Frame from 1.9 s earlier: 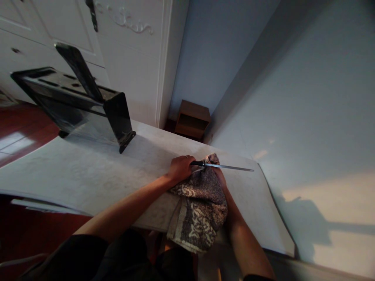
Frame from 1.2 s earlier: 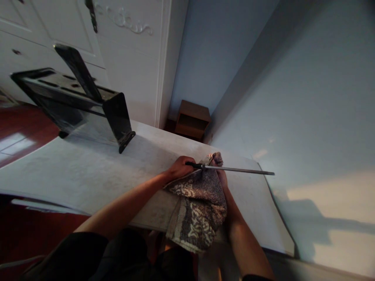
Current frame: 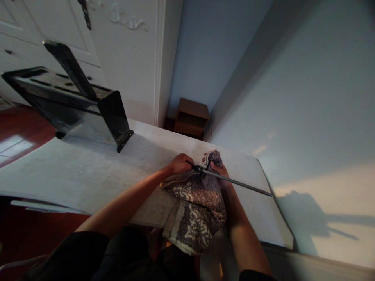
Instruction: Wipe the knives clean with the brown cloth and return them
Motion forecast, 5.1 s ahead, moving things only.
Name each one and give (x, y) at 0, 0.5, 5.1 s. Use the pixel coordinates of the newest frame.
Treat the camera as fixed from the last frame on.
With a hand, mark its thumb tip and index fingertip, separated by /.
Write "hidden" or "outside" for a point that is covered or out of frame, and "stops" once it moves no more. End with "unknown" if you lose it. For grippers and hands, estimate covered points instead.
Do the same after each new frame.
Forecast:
black-handled sharpening steel: (221, 177) (223, 178) (40, 46)
brown patterned cloth: (196, 205) (195, 206) (198, 171)
left hand: (188, 168)/(190, 171) (189, 168)/(190, 172) (34, 24)/(37, 29)

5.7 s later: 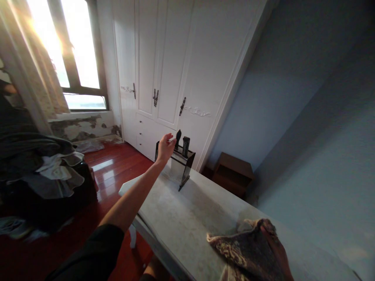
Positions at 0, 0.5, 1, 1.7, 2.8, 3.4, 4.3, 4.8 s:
brown patterned cloth: (250, 259) (255, 280) outside outside hidden outside stops
left hand: (175, 140)/(173, 135) (220, 230)/(222, 226) outside/(259, 279) outside outside (187, 214)/(192, 211) (159, 147)/(163, 149) (158, 149)/(160, 154)

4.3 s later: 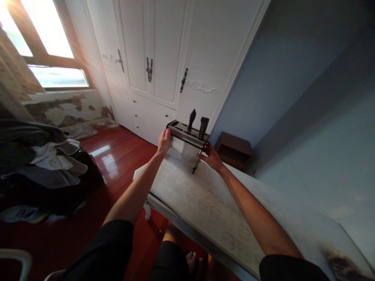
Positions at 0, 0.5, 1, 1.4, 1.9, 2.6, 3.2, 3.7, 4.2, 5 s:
black-handled sharpening steel: (192, 121) (193, 123) (218, 129) (264, 138) (329, 162) outside outside outside stops
black and clear knife holder: (186, 146) (187, 147) (207, 153) (247, 163) (300, 184) (341, 208) (358, 217) (355, 217) stops
left hand: (168, 129)/(172, 132) (167, 132)/(169, 137) (188, 137)/(190, 142) (225, 146)/(228, 150) (274, 168)/(276, 164) (313, 191)/(310, 184) (332, 203)/(325, 193) (311, 208)/(311, 208) (245, 202)/(244, 203) (237, 207)/(240, 208)

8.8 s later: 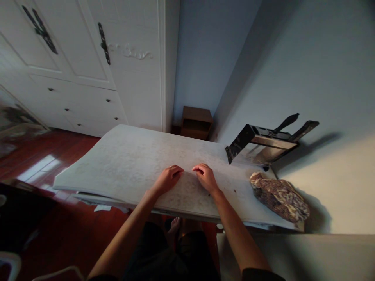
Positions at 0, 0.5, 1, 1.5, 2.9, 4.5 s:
black-handled sharpening steel: (285, 123) (285, 123) (285, 123) (285, 123) (285, 123) (132, 83)
black and clear knife holder: (261, 146) (261, 146) (261, 146) (261, 146) (262, 147) (132, 122)
left hand: (180, 173)/(185, 173) (181, 173)/(185, 173) (180, 173)/(184, 173) (202, 173)/(205, 172) (244, 148)/(238, 128) (103, 123)/(109, 99)
right hand: (198, 172)/(192, 171) (199, 172)/(192, 171) (199, 172)/(193, 171) (236, 168)/(233, 165) (302, 140)/(283, 139) (162, 110)/(159, 117)

